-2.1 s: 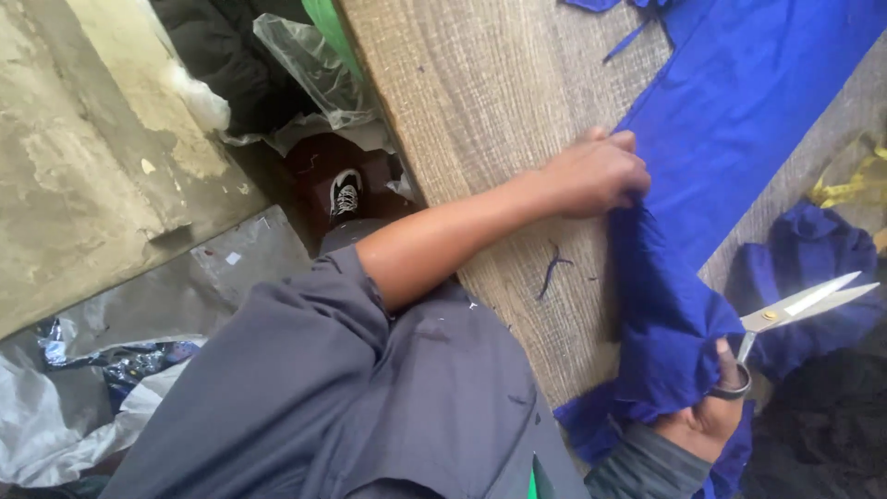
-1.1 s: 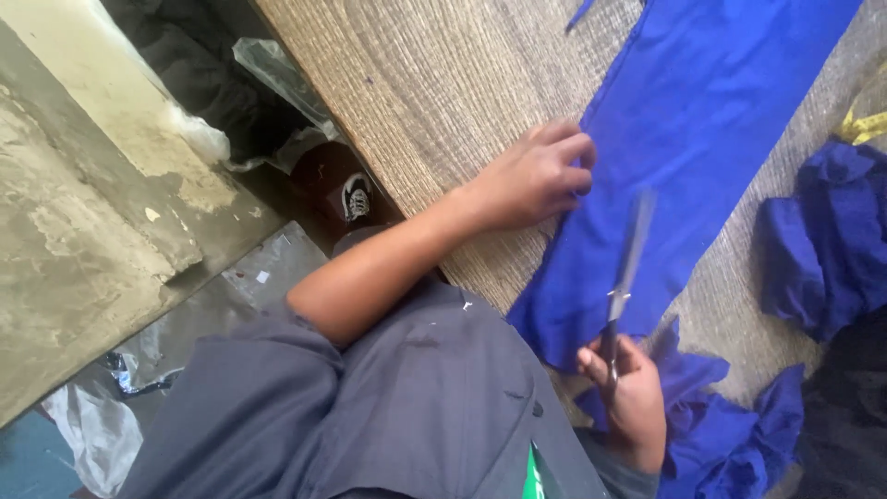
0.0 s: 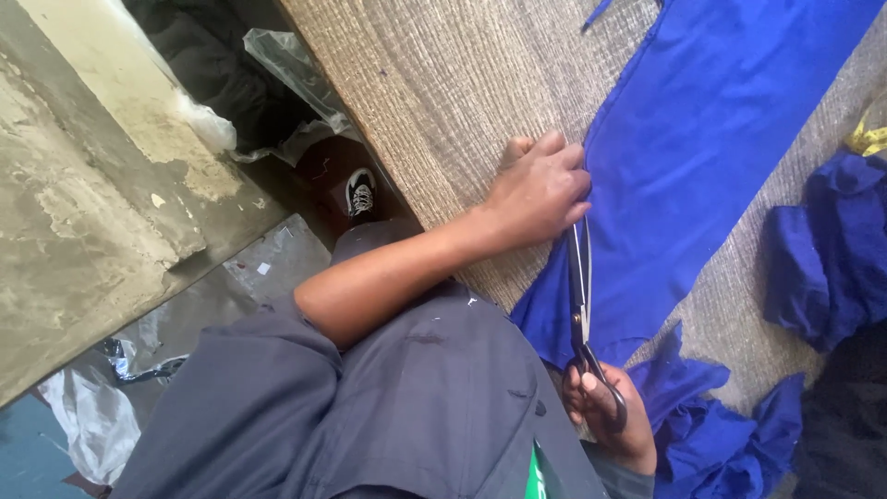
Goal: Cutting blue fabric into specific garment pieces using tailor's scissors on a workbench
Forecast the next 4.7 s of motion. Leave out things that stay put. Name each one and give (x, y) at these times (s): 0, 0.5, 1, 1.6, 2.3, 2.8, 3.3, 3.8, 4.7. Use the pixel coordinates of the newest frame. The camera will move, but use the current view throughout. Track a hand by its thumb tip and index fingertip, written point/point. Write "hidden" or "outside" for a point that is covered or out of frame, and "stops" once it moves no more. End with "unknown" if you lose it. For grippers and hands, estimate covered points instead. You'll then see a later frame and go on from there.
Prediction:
tailor's scissors: (579, 320) (585, 292) (597, 284) (610, 267) (619, 261) (621, 254) (621, 261) (620, 329) (666, 396)
long blue fabric panel: (689, 146) (682, 142) (671, 144) (663, 160) (670, 158) (671, 154) (673, 155) (653, 183) (653, 183)
small blue fabric snippet: hidden hidden hidden hidden hidden (572, 188) (562, 194) outside outside
left hand: (588, 200)/(567, 201) (577, 192)/(569, 208) (601, 202)/(590, 198) (594, 200)/(593, 218) (597, 207)/(602, 224) (591, 206)/(596, 223) (575, 208)/(575, 225) (569, 228)/(575, 208) (543, 378)/(574, 315)
right hand: (584, 378)/(571, 388) (580, 348)/(574, 357) (598, 340)/(599, 356) (608, 325)/(620, 344) (616, 314)/(639, 329) (624, 306)/(647, 320) (621, 311)/(652, 329) (601, 354)/(608, 350) (617, 419)/(622, 417)

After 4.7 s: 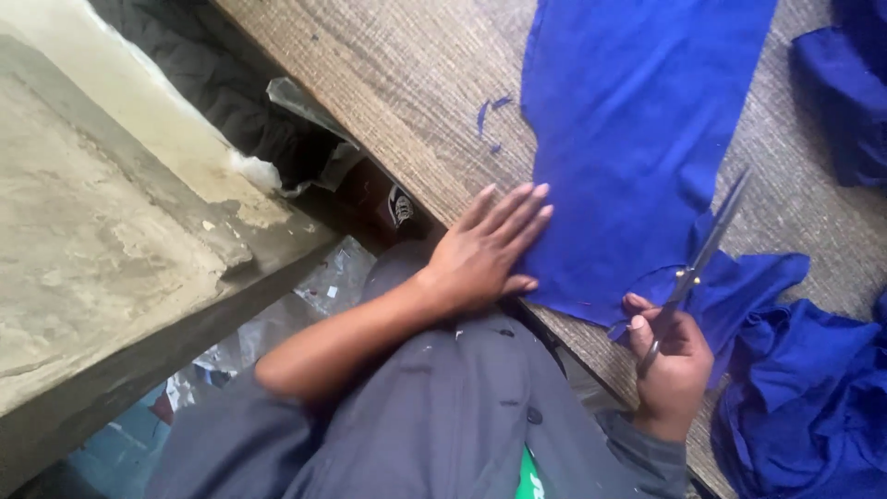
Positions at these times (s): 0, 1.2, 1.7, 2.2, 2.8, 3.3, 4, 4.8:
tailor's scissors: (687, 277) (672, 291) (669, 298) (633, 275) (514, 213) (502, 161) (510, 167) (506, 131)
long blue fabric panel: (638, 104) (638, 104) (638, 104) (638, 104) (638, 104) (667, 58) (665, 46) (658, 34)
thin blue fabric trimmings: (489, 112) (489, 112) (482, 142) hidden hidden hidden hidden hidden
left hand: (538, 287)/(550, 208) (431, 216)/(432, 213) (530, 201)/(503, 131) (390, 238)/(372, 248) (467, 6)/(468, 6) (494, 32)/(492, 34) (495, 35)/(481, 43) (496, 28)/(480, 32)
right hand: (635, 317)/(641, 314) (629, 333)/(641, 334) (630, 339)/(636, 334) (602, 332)/(615, 323) (485, 263)/(486, 282) (469, 207)/(471, 228) (474, 215)/(480, 232) (469, 176)/(478, 198)

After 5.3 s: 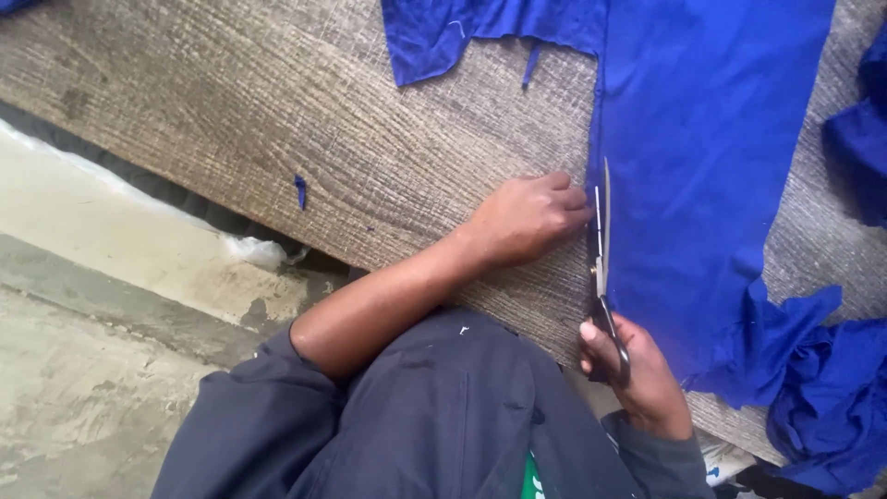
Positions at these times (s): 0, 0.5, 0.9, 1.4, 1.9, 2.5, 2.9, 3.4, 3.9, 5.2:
tailor's scissors: (599, 270) (596, 249) (601, 213) (605, 190) (603, 177) (606, 133) (620, 97) (613, 82) (620, 26) outside
long blue fabric panel: (700, 132) (704, 121) (710, 116) (714, 115) (714, 107) (714, 100) (708, 87) stops
left hand: (580, 220)/(569, 221) (578, 215)/(566, 217) (577, 210)/(567, 215) (576, 207)/(567, 213) (573, 204)/(565, 211) (571, 196)/(565, 208) (608, 70)/(593, 39) (591, 8)/outside (591, 3)/outside (597, 1)/outside
right hand: (581, 327)/(587, 342) (576, 303)/(588, 327) (581, 265)/(588, 289) (589, 244)/(597, 269) (589, 234)/(597, 260) (592, 190)/(600, 219) (606, 158)/(616, 190) (595, 142)/(612, 175) (600, 95)/(617, 126) outside/(609, 30)

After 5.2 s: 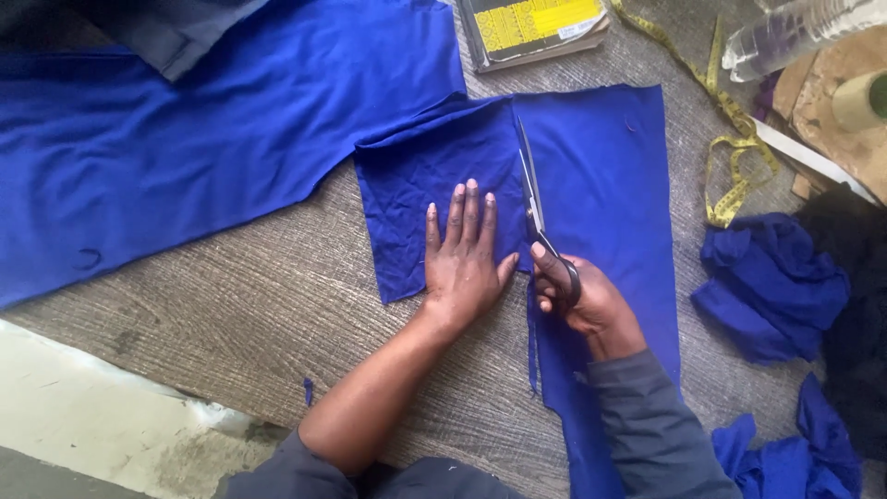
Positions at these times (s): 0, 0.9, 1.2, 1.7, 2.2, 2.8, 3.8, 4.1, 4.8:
tailor's scissors: (535, 213) (521, 179) (577, 261) (526, 422) (489, 427) stops
long blue fabric panel: (607, 270) (607, 270) (607, 270) (607, 270) (607, 270) (595, 297) (560, 270) (574, 283) (632, 346)
wrinkled blue fabric offcut: (437, 183) (437, 183) (430, 196) (379, 270) (545, 446) outside (782, 488) stops
left hand: (519, 258)/(491, 197) (516, 260)/(487, 198) (506, 257)/(490, 212) (338, 275)/(331, 247) (558, 498)/(561, 463) (665, 452)/(668, 379) outside/(610, 497) outside outside
right hand: (536, 244)/(530, 271) (515, 212)/(524, 239) (566, 303)/(572, 327) (524, 482)/(539, 475) outside/(615, 478) outside (633, 481)/(644, 480) outside/(666, 498) outside

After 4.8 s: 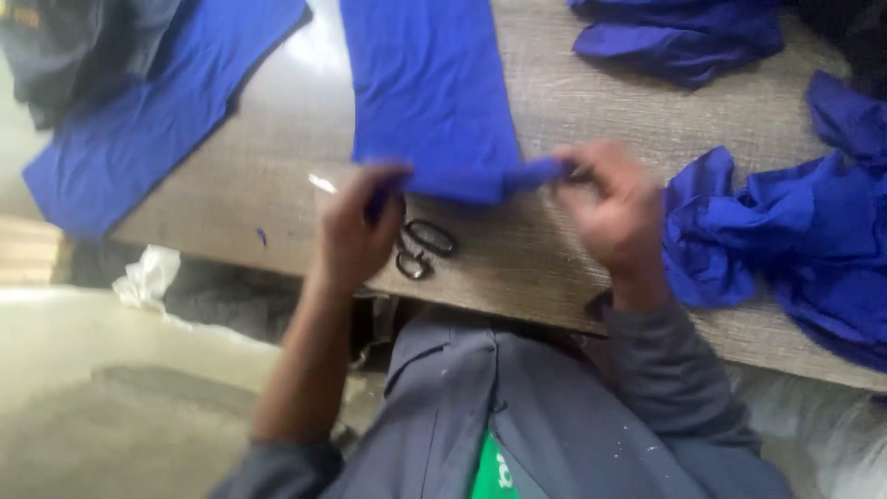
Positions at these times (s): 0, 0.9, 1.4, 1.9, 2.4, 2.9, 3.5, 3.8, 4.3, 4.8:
long blue fabric panel: (427, 76) outside outside outside (447, 98) (458, 107) (455, 94) (459, 106) stops
left hand: (396, 194)/(408, 170) outside unknown

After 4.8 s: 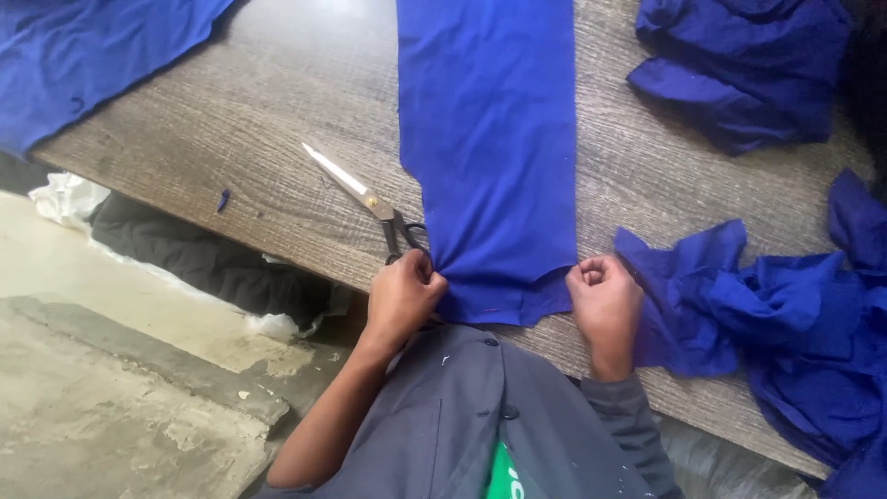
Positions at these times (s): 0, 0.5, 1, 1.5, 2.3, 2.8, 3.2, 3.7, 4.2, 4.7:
long blue fabric panel: (488, 111) (491, 109) (498, 90) (498, 96) (516, 118) (516, 118) (516, 118) (516, 118) (508, 113) (510, 122)
left hand: (439, 276)/(428, 281) (485, 246)/(469, 251) (567, 213)/(558, 154) (589, 267)/(597, 207) (529, 218)/(521, 162) (525, 229)/(515, 163) (522, 228)/(512, 162) (520, 233)/(510, 167) (518, 235)/(508, 170) (478, 308)/(477, 304)
right hand: (576, 272)/(581, 271) (571, 273)/(579, 265) (590, 272)/(597, 272) (601, 270)/(604, 269) (487, 295)/(519, 246) (481, 325)/(493, 303) (485, 314)/(495, 305) (511, 294)/(510, 280) (489, 321)/(492, 313) (515, 328)/(518, 313)

